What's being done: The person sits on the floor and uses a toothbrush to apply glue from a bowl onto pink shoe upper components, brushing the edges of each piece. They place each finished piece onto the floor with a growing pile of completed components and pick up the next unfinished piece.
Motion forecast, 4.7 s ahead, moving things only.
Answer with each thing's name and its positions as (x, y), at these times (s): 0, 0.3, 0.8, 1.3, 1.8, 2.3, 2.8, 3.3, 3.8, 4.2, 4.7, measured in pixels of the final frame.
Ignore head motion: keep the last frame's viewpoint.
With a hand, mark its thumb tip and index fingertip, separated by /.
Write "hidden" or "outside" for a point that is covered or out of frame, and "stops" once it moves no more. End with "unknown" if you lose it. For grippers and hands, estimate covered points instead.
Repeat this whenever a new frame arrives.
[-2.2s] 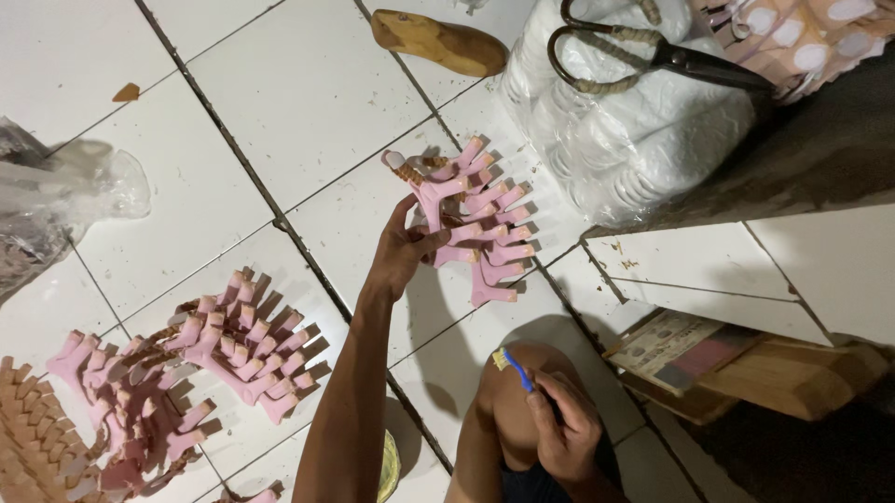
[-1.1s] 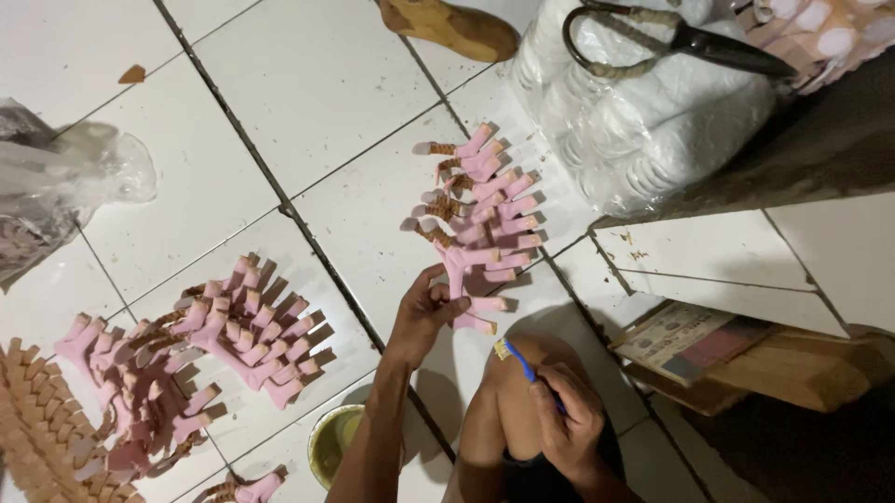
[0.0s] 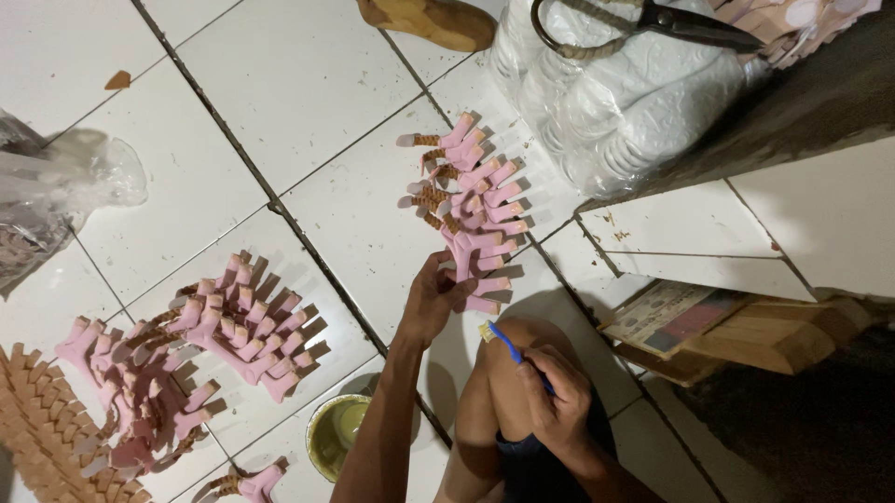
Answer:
blue toothbrush: (509, 347) (506, 343) (507, 342) (518, 343) (532, 372) outside outside outside (369, 487) outside outside
pink shoe upper: (467, 261) (466, 256) (474, 253) (483, 285) stops
pink shoe upper: (257, 485) (257, 485) (257, 485) (257, 485) outside outside outside outside outside outside outside
left hand: (477, 281)/(465, 257) (468, 270)/(457, 262) (475, 248)/(445, 221) (284, 460)/(235, 460) outside outside outside outside outside outside outside
right hand: (524, 363)/(523, 351) (523, 360)/(523, 349) (523, 359)/(522, 345) (534, 372)/(532, 354) (547, 402)/(540, 381) outside outside outside/(361, 502) (398, 497)/(396, 480) outside outside

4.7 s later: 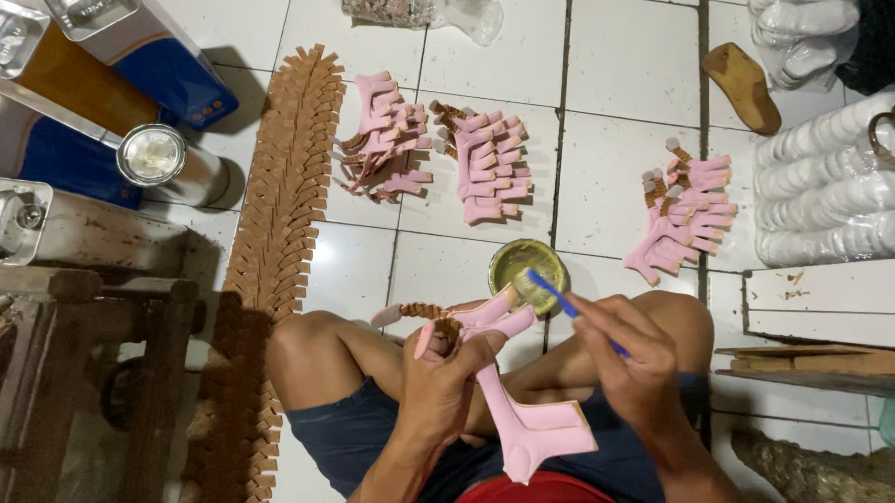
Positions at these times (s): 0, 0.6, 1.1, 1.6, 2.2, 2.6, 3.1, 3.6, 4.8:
blue toothbrush: (557, 295) (556, 317) (558, 303) (562, 300) (558, 304) (574, 312) (638, 286) (568, 293) (479, 268)
pink shoe upper: (496, 384) (499, 376) (500, 377) (498, 375) (495, 377) (488, 373) (486, 376) (480, 377) (339, 357)
left hand: (495, 340)/(502, 302) (490, 327)/(487, 286) (496, 325)/(492, 287) (498, 325)/(490, 289) (497, 324)/(492, 288) (484, 320)/(480, 283) (481, 323)/(480, 285) (477, 319)/(479, 285) (382, 368)/(378, 344)
right hand: (581, 327)/(573, 297) (588, 344)/(573, 320) (587, 328)/(580, 305) (588, 328)/(581, 303) (590, 333)/(580, 308) (609, 339)/(595, 314) (666, 318)/(657, 300) (596, 326)/(587, 302) (480, 275)/(478, 261)

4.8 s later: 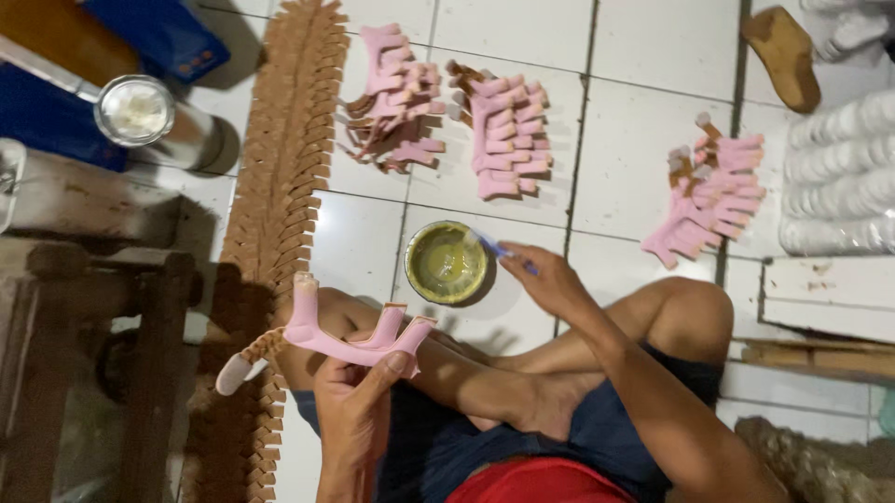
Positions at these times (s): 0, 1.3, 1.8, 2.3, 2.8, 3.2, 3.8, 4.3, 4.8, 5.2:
blue toothbrush: (498, 250) (537, 295) (589, 264) (566, 294) (576, 279) (798, 278) (745, 270) (723, 275) (718, 274) (704, 276)
pink shoe upper: (350, 341) (427, 310) (414, 311) (416, 309) (439, 302) (469, 272) (619, 233) (673, 191) (706, 134) (724, 121)
left hand: (399, 359)/(393, 332) (484, 350)/(486, 298) (472, 341)/(471, 287) (481, 329)/(472, 282) (497, 330)/(493, 282) (514, 297)/(512, 262) (636, 259)/(619, 224) (675, 221)/(679, 187) (704, 156)/(707, 122) (726, 136)/(724, 112)
right hand: (500, 258)/(497, 242) (570, 320)/(557, 290) (610, 304)/(597, 273) (599, 327)/(586, 299) (608, 313)/(599, 283) (800, 301)/(787, 274) (741, 297)/(748, 280) (720, 300)/(727, 286) (718, 295)/(729, 281) (707, 295)/(719, 282)

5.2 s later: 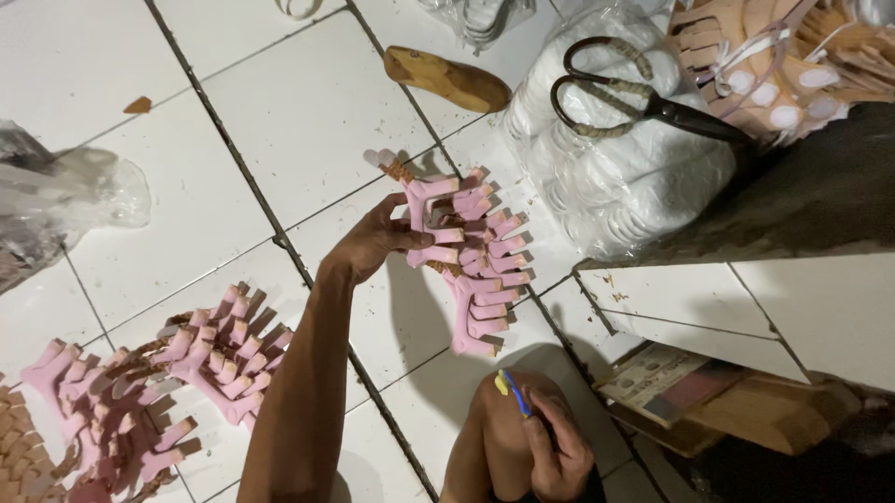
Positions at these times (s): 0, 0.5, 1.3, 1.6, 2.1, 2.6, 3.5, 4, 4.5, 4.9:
pink shoe upper: (422, 217) (426, 225) (363, 214) (361, 272) (444, 321) (470, 312) (460, 326) (464, 317) (464, 321) (464, 325)
left hand: (429, 241)/(422, 197) (427, 245)/(428, 219) (354, 217)/(363, 219) (351, 278)/(366, 285) (432, 340)/(442, 336) (458, 312)/(467, 314) (443, 330)/(446, 339) (448, 319)/(451, 324) (450, 322)/(458, 321) (447, 329)/(460, 321)

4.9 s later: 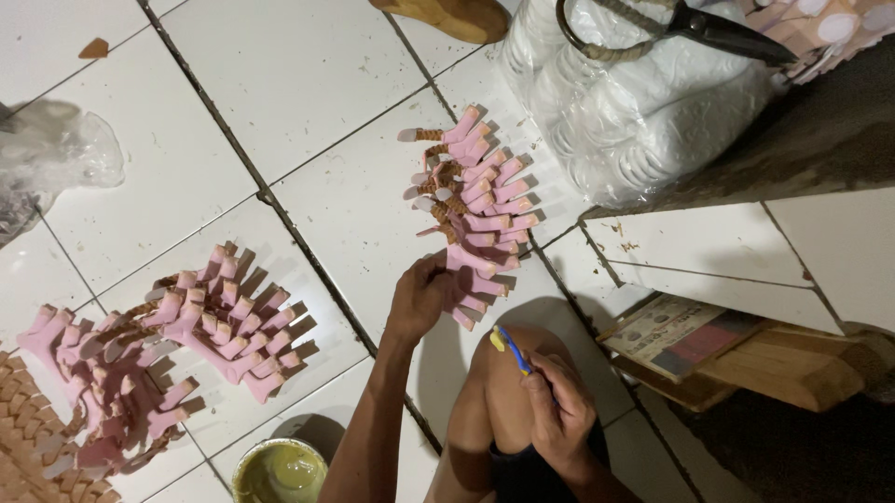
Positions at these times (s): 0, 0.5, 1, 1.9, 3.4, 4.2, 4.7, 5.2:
blue toothbrush: (513, 351) (512, 349) (513, 350) (513, 346) outside outside outside outside
pink shoe upper: (461, 277) (463, 252) (453, 244) (471, 255) stops
left hand: (443, 280)/(457, 272) (448, 252)/(455, 254) (441, 248)/(453, 246) (399, 328)/(381, 304) outside outside outside outside
right hand: (534, 373)/(530, 352) (533, 374)/(531, 355) (531, 373)/(530, 354) (532, 373)/(530, 356) outside outside outside outside

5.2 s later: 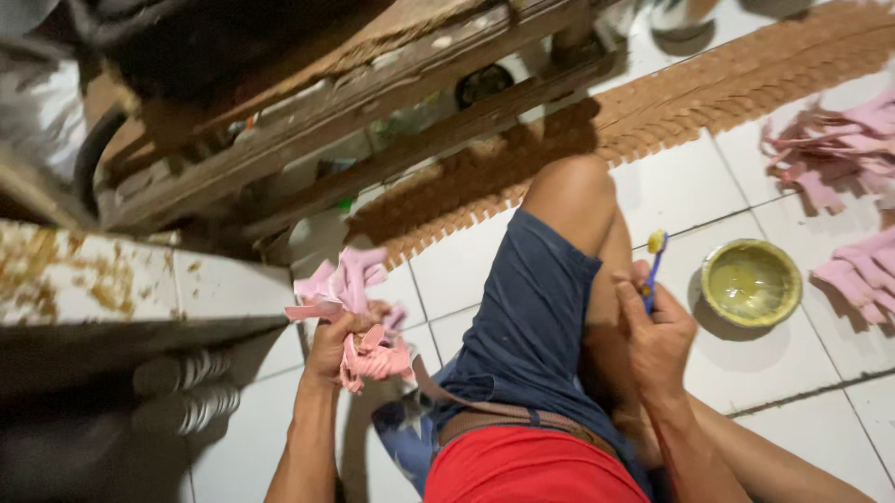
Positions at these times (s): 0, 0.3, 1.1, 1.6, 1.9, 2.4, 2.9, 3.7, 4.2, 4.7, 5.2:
blue toothbrush: (653, 272) (664, 265) (643, 281) (668, 270) (685, 292) (661, 331) (641, 343) (668, 332) (704, 391) (738, 404) (764, 385)
bunch of pink shoe uppers: (354, 314) (536, 301) (577, 336) (600, 309) (596, 312) (591, 314) (587, 316) (600, 300) (661, 314) stops
pink shoe upper: hidden hidden hidden hidden hidden (549, 264) (567, 335) (469, 266) (651, 274) (739, 244) (731, 223)
left hand: (369, 321)/(384, 311) (521, 310)/(564, 295) (577, 292)/(542, 321) (613, 309)/(622, 297) (578, 315)/(558, 286) (541, 284)/(531, 280) (565, 300)/(570, 321) (482, 209)/(512, 229) (639, 235)/(656, 239) (730, 207)/(743, 202) (722, 181)/(732, 189)
right hand: (624, 286)/(619, 274) (628, 280)/(633, 243) (623, 289)/(626, 274) (646, 279)/(647, 258) (658, 298)/(656, 284) (645, 338)/(643, 322) (615, 355)/(611, 338) (625, 340)/(622, 320) (693, 371)/(686, 341) (697, 360)/(763, 348) (719, 353)/(727, 339)

